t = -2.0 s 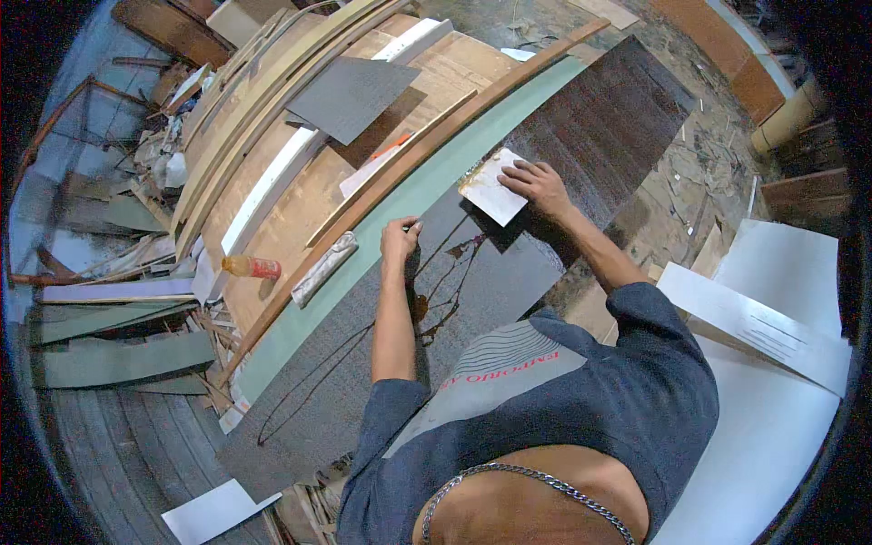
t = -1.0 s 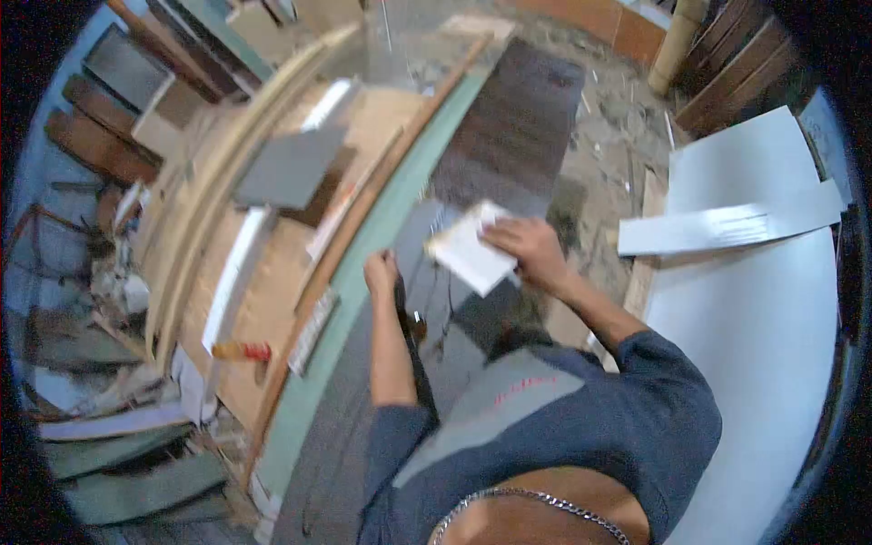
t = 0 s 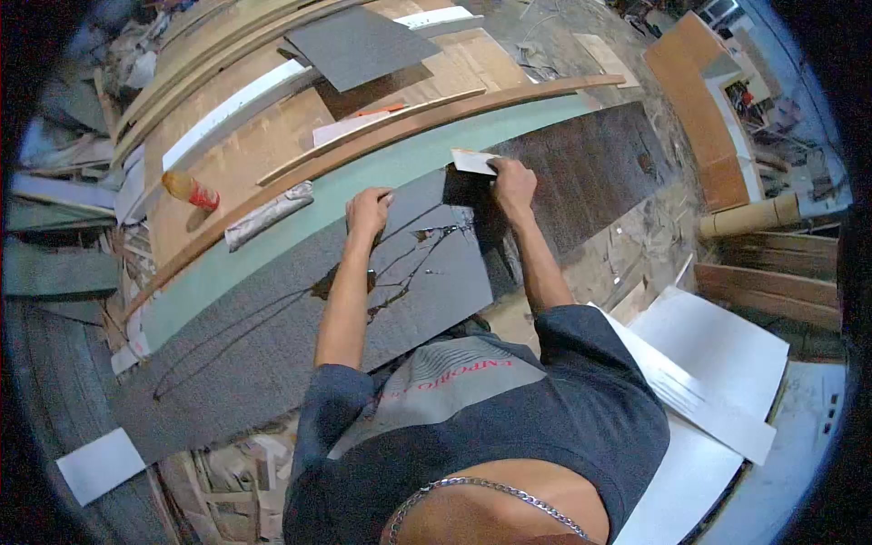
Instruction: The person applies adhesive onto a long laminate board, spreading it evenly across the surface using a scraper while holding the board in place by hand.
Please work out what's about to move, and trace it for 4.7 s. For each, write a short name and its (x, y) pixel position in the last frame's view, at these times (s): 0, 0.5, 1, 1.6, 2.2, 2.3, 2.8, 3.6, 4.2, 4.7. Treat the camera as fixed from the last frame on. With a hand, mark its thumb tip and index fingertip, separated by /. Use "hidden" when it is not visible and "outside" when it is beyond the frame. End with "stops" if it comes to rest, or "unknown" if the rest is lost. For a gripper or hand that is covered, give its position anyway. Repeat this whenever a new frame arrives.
white square glue scraper: (474, 162) (461, 166) (462, 167) (461, 169) (475, 193) (482, 208) (506, 267) (577, 298) (441, 200) (445, 207)
left hand: (391, 196)/(390, 191) (389, 194)/(388, 190) (390, 197)/(389, 191) (388, 198)/(381, 199) (390, 197)/(386, 191) (392, 197)/(387, 192) (391, 197)/(388, 191) (387, 197)/(385, 186) (369, 207)/(359, 206) (369, 207)/(360, 206)
right hand: (500, 169)/(494, 158) (488, 166)/(479, 163) (490, 172)/(481, 161) (491, 165)/(491, 165) (504, 190)/(490, 184) (511, 200)/(497, 195) (528, 260)/(524, 258) (583, 320)/(577, 303) (461, 203)/(450, 186) (470, 209)/(454, 191)

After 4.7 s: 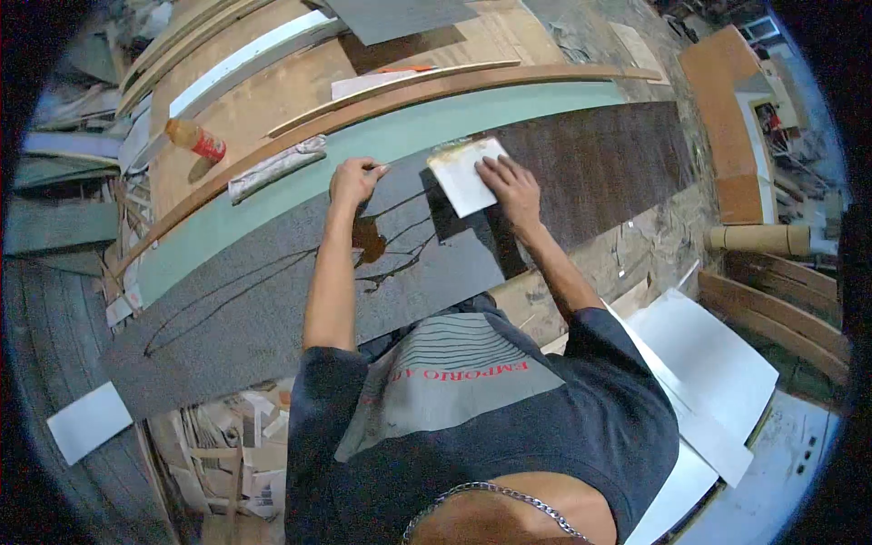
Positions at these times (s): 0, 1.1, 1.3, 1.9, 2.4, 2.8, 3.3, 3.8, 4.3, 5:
white square glue scraper: (469, 177) (436, 281) (397, 297) (378, 258) (436, 208) (435, 196) (374, 265) (376, 249) (439, 194) (464, 196)
left hand: (386, 168)/(377, 166) (340, 186)/(339, 182) (319, 203)/(320, 193) (318, 202)/(318, 190) (316, 204)/(314, 197) (318, 206)/(318, 195) (321, 204)/(324, 195) (317, 204)/(322, 193) (316, 207)/(320, 195) (316, 202)/(317, 186)
right hand: (495, 183)/(480, 162) (462, 311)/(457, 285) (424, 327)/(415, 301) (407, 275)/(397, 259) (458, 226)/(453, 205) (465, 211)/(456, 194) (399, 287)/(387, 262) (398, 269)/(388, 245) (473, 211)/(454, 189) (494, 209)/(479, 189)

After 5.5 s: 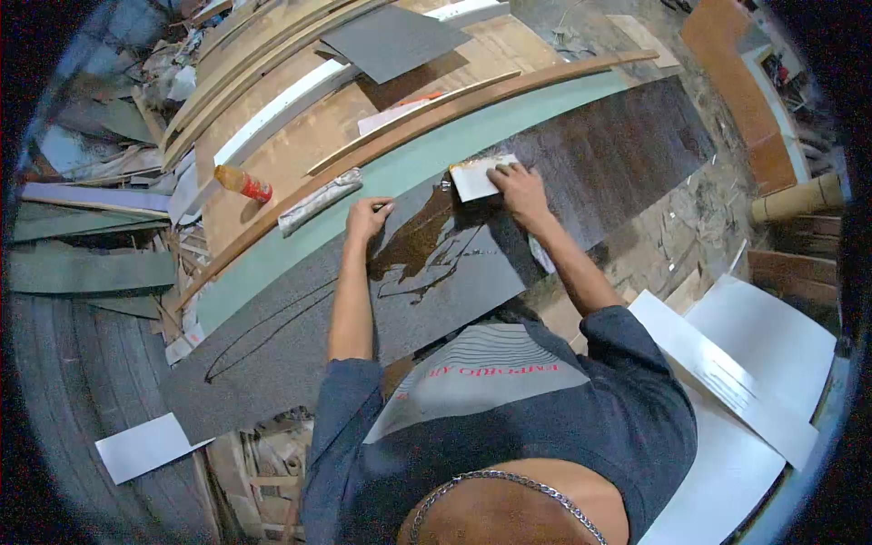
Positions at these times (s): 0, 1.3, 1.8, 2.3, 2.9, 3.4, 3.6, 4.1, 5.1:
white square glue scraper: (481, 178) (479, 281) (514, 154) (472, 191) (509, 240) (526, 268) (533, 287) (548, 323) (443, 213)
left hand: (391, 204)/(388, 197) (394, 204)/(398, 195) (395, 203)/(397, 195) (394, 203)/(395, 195) (396, 204)/(397, 195) (395, 203)/(397, 194) (396, 203)/(397, 194) (390, 210)/(393, 194) (371, 218)/(371, 212)
right hand: (504, 185)/(492, 172) (506, 304)/(499, 284) (537, 170)/(527, 153) (503, 188)/(489, 181) (535, 233)/(523, 232) (552, 260)/(547, 259) (559, 279)/(557, 276) (569, 343)/(562, 332) (463, 215)/(450, 201)

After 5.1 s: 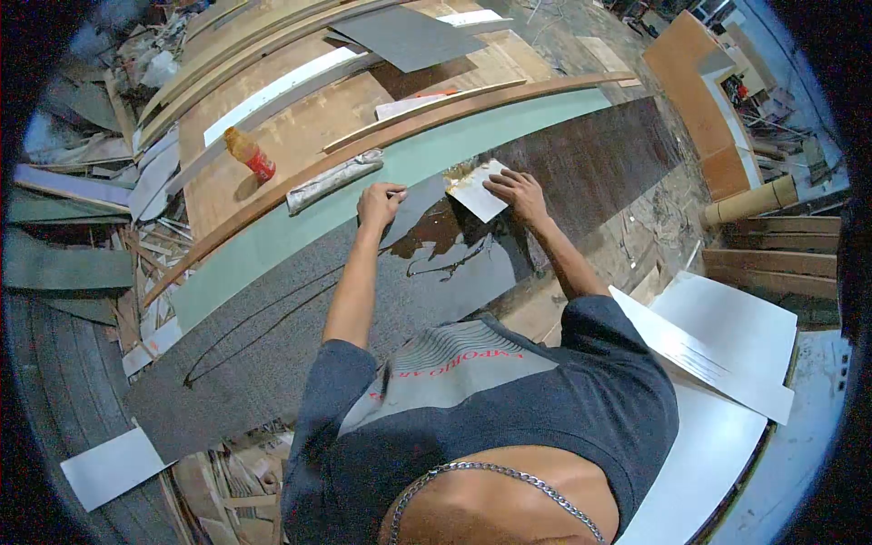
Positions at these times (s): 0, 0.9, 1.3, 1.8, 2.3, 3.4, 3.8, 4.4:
white square glue scraper: (478, 192) (487, 194) (490, 211) (474, 175) (502, 230) (529, 272) (451, 202) (447, 201)
left hand: (405, 194)/(402, 188) (406, 194)/(402, 189) (405, 194)/(402, 189) (405, 195)/(402, 188) (406, 194)/(404, 188) (383, 207)/(378, 196) (364, 217)/(360, 213) (363, 214)/(360, 211)
right hand: (497, 194)/(485, 181) (510, 200)/(498, 188) (518, 221)/(506, 208) (504, 171)/(492, 167) (527, 223)/(518, 220) (542, 294)/(534, 279) (476, 208)/(461, 190) (465, 205)/(455, 193)

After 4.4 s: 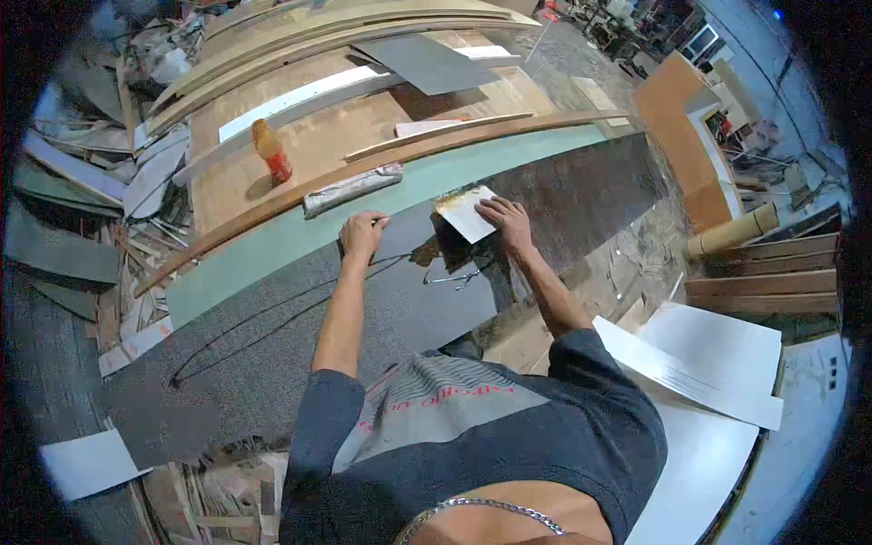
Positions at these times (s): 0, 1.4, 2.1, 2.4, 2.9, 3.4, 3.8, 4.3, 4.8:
white square glue scraper: (467, 214) (473, 193) (491, 252) (502, 278) (540, 353) (474, 254) (437, 225) (431, 229) (423, 255)
left hand: (387, 219)/(383, 217) (386, 220)/(381, 218) (386, 219)/(381, 217) (387, 219)/(381, 218) (389, 214)/(380, 212) (384, 222)/(380, 214) (354, 236)/(348, 233) stops
right hand: (484, 218)/(475, 206) (498, 196)/(490, 188) (514, 246)/(505, 242) (531, 276)/(518, 270) (556, 358)/(549, 349) (496, 279)/(490, 259) (459, 229)/(446, 214) (449, 234)/(442, 219) (444, 263)/(434, 247)

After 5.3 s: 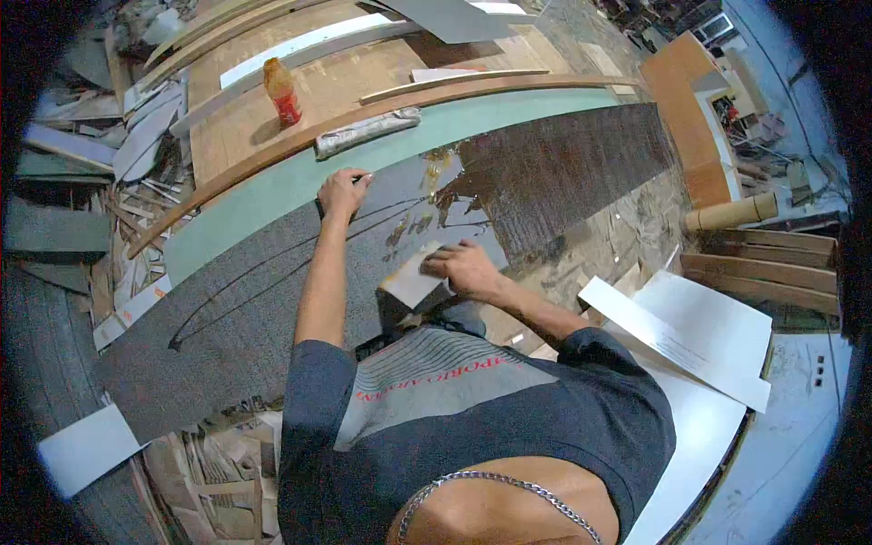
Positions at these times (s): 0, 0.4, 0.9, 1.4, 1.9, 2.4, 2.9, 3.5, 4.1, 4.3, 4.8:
white square glue scraper: (414, 277) (482, 148) (464, 175) (483, 220) (497, 250) (535, 308) (468, 201) (420, 177) (416, 180) (424, 222) (440, 190)
left hand: (371, 177)/(366, 175) (371, 177)/(366, 173) (371, 178)/(366, 175) (372, 177)/(367, 174) (373, 176)/(365, 172) (373, 178)/(365, 172) (363, 176)/(358, 172) (339, 188)/(333, 188) stops
right hand: (449, 272)/(427, 266) (508, 164)/(497, 146) (496, 180)/(480, 169) (508, 217)/(497, 211) (527, 245)/(510, 238) (548, 314)/(543, 306) (484, 225)/(476, 211) (443, 187)/(430, 166) (441, 189)/(427, 172) (445, 231)/(434, 214) (467, 212)/(457, 190)

